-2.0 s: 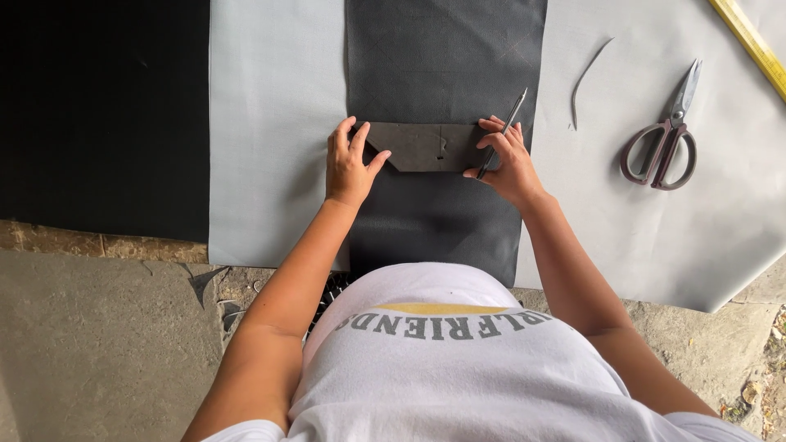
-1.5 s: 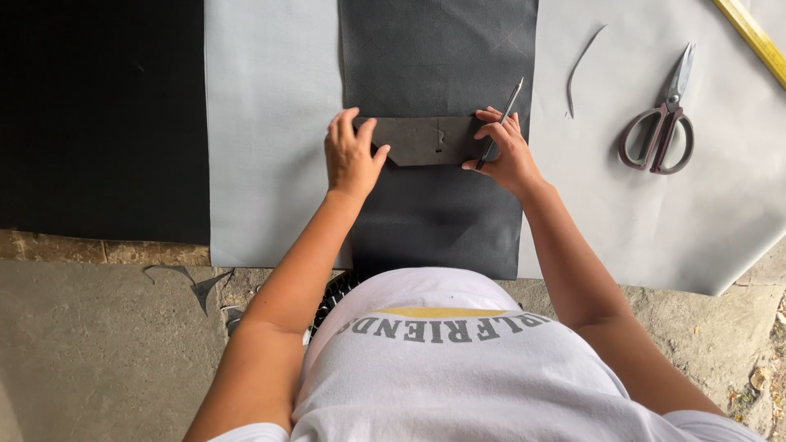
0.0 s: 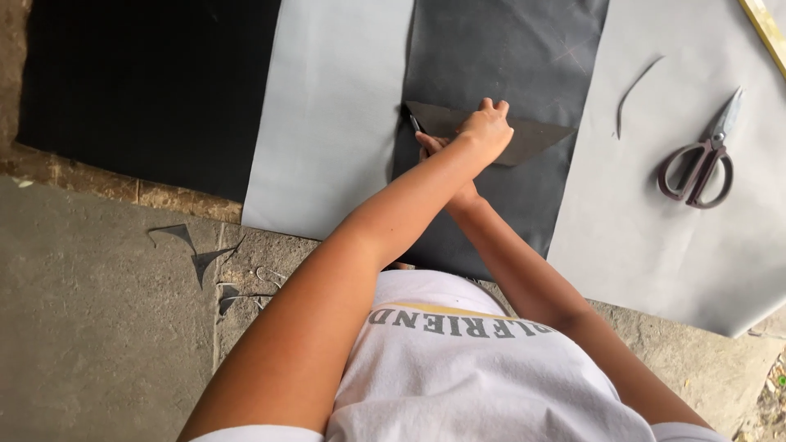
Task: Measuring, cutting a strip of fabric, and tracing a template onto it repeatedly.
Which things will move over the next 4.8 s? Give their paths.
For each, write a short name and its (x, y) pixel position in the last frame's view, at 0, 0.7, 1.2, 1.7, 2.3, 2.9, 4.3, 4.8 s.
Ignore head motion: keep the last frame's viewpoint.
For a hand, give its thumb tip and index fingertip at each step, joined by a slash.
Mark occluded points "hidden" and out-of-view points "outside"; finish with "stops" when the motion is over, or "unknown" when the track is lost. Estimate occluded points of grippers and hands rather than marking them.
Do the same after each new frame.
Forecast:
trapezoid patterned template: (489, 138) (486, 135) (489, 134) (491, 133) (489, 161) (490, 163) (482, 134) (483, 131)
black and silver pen: (420, 133) (510, 181) (597, 157) (547, 190) (572, 131) (601, 173) (583, 156) (583, 153)
left hand: (504, 133)/(493, 136) (509, 134)/(489, 128) (509, 133)/(496, 131) (492, 135)/(497, 121) (440, 188)/(450, 159) (416, 178)/(415, 147) (399, 143)/(407, 141) (399, 142)/(406, 139)
right hand: (447, 190)/(445, 183) (509, 182)/(500, 171) (598, 155)/(589, 143) (546, 184)/(535, 174) (541, 176)/(554, 150) (546, 190)/(578, 175) (543, 166)/(561, 165) (543, 162)/(561, 162)

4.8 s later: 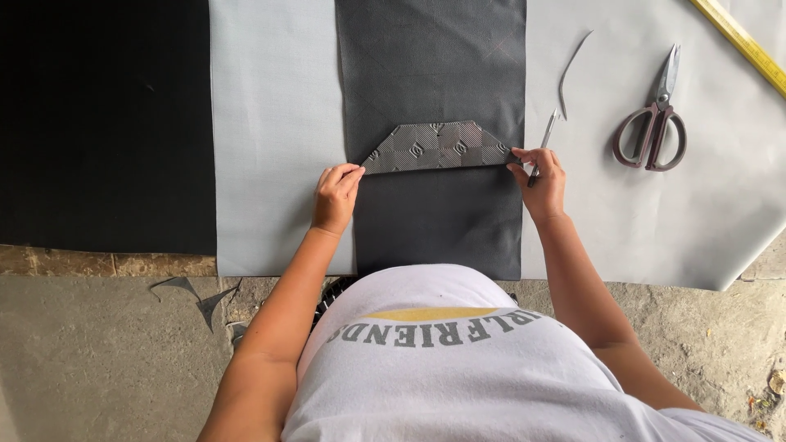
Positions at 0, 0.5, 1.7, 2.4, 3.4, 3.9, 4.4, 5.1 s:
black and silver pen: (543, 149) (546, 146) (542, 149) (543, 150) (543, 149) (560, 139) (527, 113) (517, 122)
left hand: (358, 174)/(364, 170) (360, 175)/(367, 170) (359, 174)/(365, 172) (358, 174)/(364, 171) (439, 168)/(451, 158) (438, 170)/(453, 160) (426, 166)/(454, 156) (434, 164)/(456, 155)
right hand: (506, 164)/(523, 162) (510, 164)/(526, 163) (510, 164)/(524, 163) (510, 163)/(524, 163) (509, 165)/(524, 165) (551, 136)/(541, 136) (522, 95)/(507, 110) (509, 109)/(503, 122)

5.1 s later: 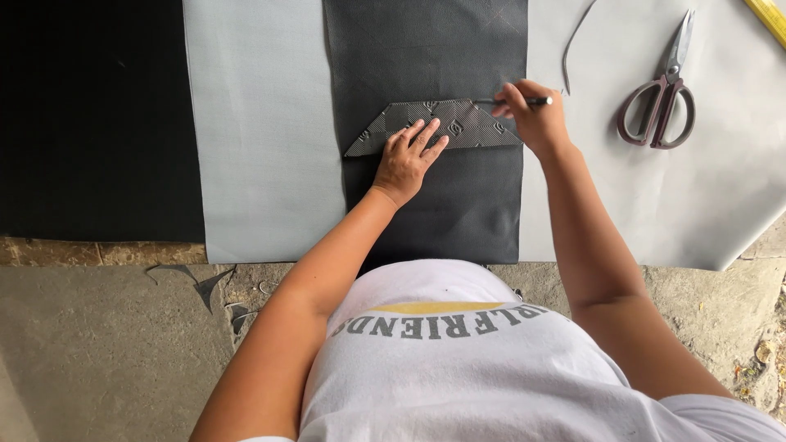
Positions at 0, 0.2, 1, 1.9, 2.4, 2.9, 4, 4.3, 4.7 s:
trapezoid patterned template: (432, 125) (431, 126) (422, 131) (432, 196) (433, 168) stops
black and silver pen: (513, 102) (554, 138) (367, 106) (508, 196) (511, 157) (509, 158) (509, 159) (450, 217) (375, 197)
left hand: (426, 147)/(449, 137) (429, 150)/(450, 138) (423, 151)/(435, 146) (389, 215)/(390, 199) (393, 185)/(387, 165) (394, 185)/(383, 165) (390, 170)/(413, 156) stops
right hand: (505, 87)/(498, 102) (543, 121)/(539, 132) (362, 104)/(367, 115) (463, 222)/(484, 200) (466, 189)/(487, 159) (464, 190)/(484, 161) (463, 190)/(486, 159) (450, 215)/(436, 192) (363, 195)/(352, 182)

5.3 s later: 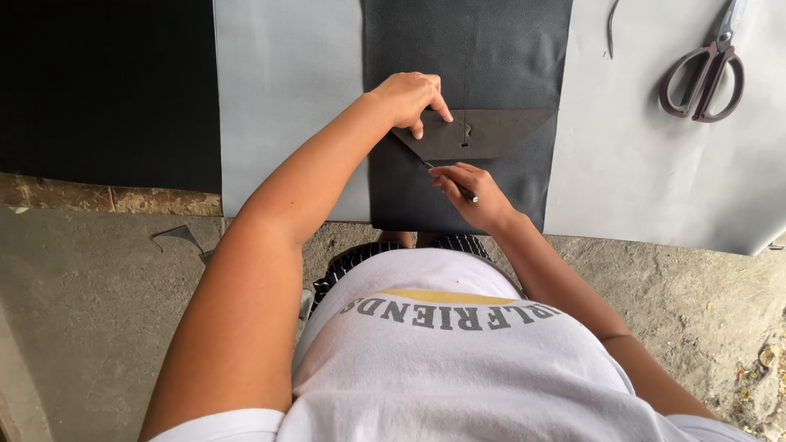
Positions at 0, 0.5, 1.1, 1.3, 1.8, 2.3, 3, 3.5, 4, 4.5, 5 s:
trapezoid patterned template: (464, 134) (468, 130) (472, 127) (474, 127) (467, 174) (465, 143) stops
black and silver pen: (450, 180) (585, 152) (537, 173) (596, 137) (557, 187) (554, 159) stops
left hand: (416, 138)/(449, 119) (417, 135)/(446, 120) (421, 139)/(452, 119) (422, 155)/(458, 110) (408, 197)/(416, 171) (394, 166)/(397, 155) (397, 162)/(400, 152) (396, 163)/(400, 153) (395, 163)/(400, 153) (395, 164)/(399, 155) (417, 169)/(420, 156)
right hand: (445, 178)/(432, 173) (581, 146)/(564, 140) (534, 162)/(522, 158) (582, 132)/(577, 117) (516, 204)/(538, 185) (527, 165)/(535, 160) stops

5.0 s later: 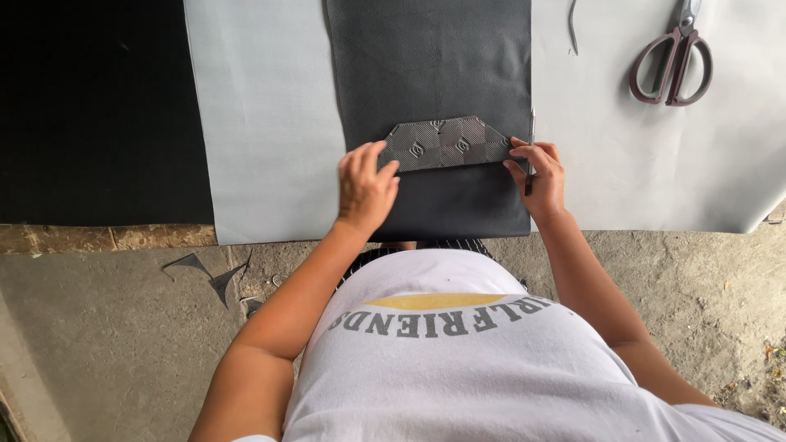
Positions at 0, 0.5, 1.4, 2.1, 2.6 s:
trapezoid patterned template: (438, 142) (436, 144) (440, 143) (434, 139) (425, 178)
black and silver pen: (531, 152) (532, 151) (554, 139) (419, 98) (502, 166)
left hand: (396, 178)/(397, 165) (462, 186)/(464, 158) (464, 190)/(472, 158) (465, 186)/(466, 162) (392, 84)/(395, 83)
right hand: (504, 160)/(511, 153) (503, 161)/(512, 145) (531, 125)/(519, 129) (402, 102)/(405, 109) (474, 194)/(488, 178)

